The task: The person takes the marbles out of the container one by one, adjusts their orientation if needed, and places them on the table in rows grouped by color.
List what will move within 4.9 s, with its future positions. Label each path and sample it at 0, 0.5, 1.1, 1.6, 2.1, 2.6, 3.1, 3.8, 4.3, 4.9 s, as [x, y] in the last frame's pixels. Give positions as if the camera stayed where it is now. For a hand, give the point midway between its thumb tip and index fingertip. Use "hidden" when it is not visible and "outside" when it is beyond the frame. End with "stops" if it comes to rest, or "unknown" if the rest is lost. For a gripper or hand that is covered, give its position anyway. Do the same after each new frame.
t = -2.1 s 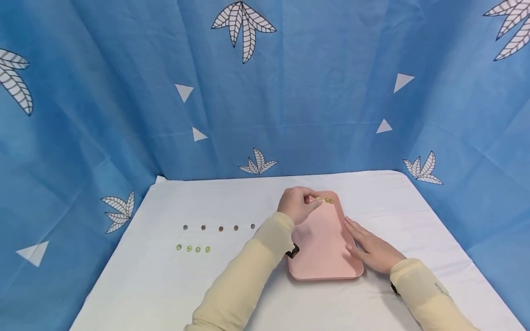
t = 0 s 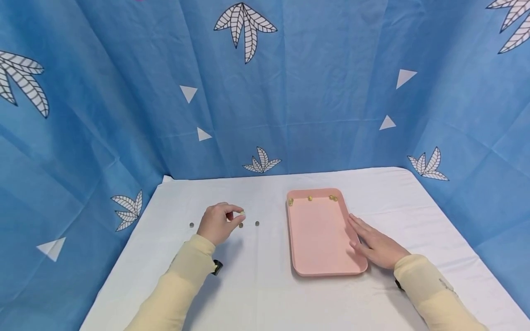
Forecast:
green glass marble: [243, 213] [230, 226] [222, 238] [222, 243] [222, 245] stops
left hand: [241, 216] [228, 228] [219, 241] [219, 245] [220, 246] [220, 247] [223, 229] [256, 215] [289, 206] [313, 203]

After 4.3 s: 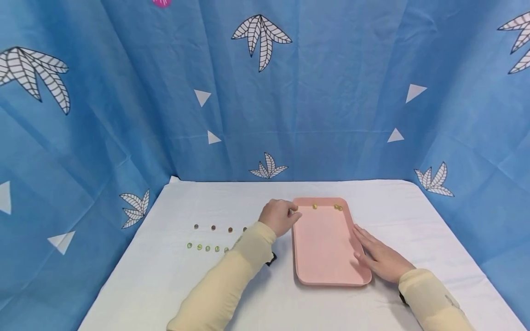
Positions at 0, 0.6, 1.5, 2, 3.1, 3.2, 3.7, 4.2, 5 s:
green glass marble: [315, 206] [315, 206] [315, 206] hidden [333, 207] [333, 207] hidden hidden [332, 200]
green glass marble: [340, 208] [340, 208] [340, 208] [340, 208] [340, 208] [340, 208] [342, 215] [347, 232] [347, 232]
left hand: [296, 213] [320, 210] [310, 207] [312, 209] [330, 212] [331, 213] [337, 214] [334, 214] [330, 202]

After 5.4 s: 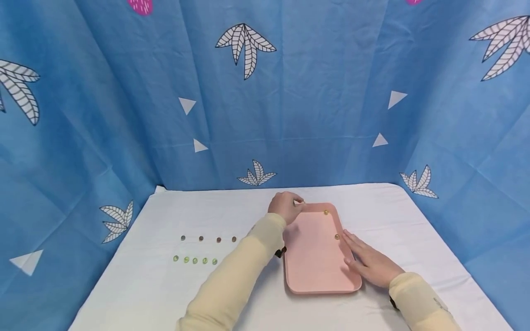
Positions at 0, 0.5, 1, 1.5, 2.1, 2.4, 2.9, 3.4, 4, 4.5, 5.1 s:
green glass marble: [304, 202] [286, 204] [266, 212] [241, 228] [222, 253] [222, 259] stops
left hand: [302, 204] [285, 206] [263, 214] [239, 231] [220, 255] [219, 262] [219, 266] [220, 262] [235, 243] [264, 237] [300, 236]

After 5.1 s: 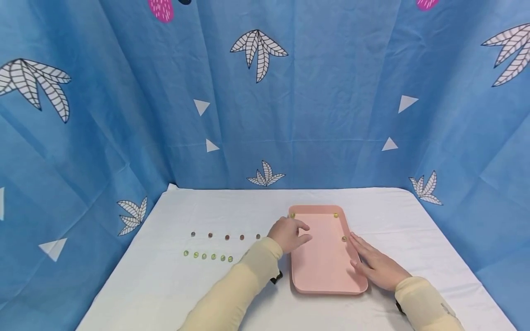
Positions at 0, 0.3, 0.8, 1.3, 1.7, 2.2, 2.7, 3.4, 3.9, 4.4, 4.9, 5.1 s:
green glass marble: [344, 239] [344, 239] [344, 239] [343, 238] [343, 238] [344, 237] [343, 238] [340, 231] [318, 228] [284, 231] [264, 235] [259, 239]
left hand: [307, 234] [324, 236] [338, 237] [342, 239] [341, 241] [343, 244] [343, 241] [337, 233] [316, 231] [283, 232] [261, 238] [257, 241]

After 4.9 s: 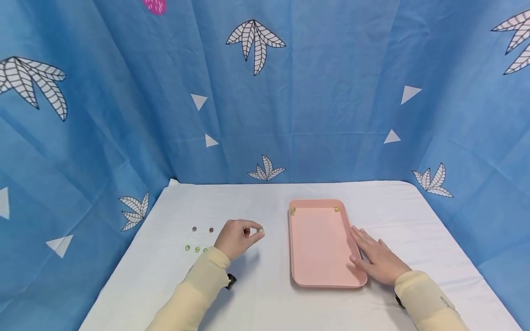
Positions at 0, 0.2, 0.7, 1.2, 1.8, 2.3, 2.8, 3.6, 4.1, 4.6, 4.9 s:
green glass marble: [263, 231] [258, 234] [250, 240] [243, 246] [240, 250] stops
left hand: [260, 233] [256, 236] [247, 243] [240, 249] [237, 252] [236, 255] [236, 254] [254, 231] [274, 222] [304, 216] [321, 215]

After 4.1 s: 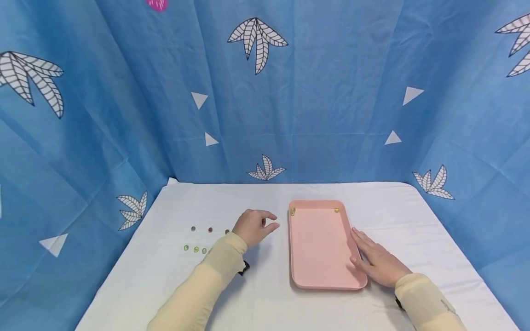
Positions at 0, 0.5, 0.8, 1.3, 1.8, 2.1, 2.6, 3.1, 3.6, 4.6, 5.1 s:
left hand: [275, 223] [305, 217] [322, 217] [337, 210] [335, 209] [333, 208] [337, 210] stops

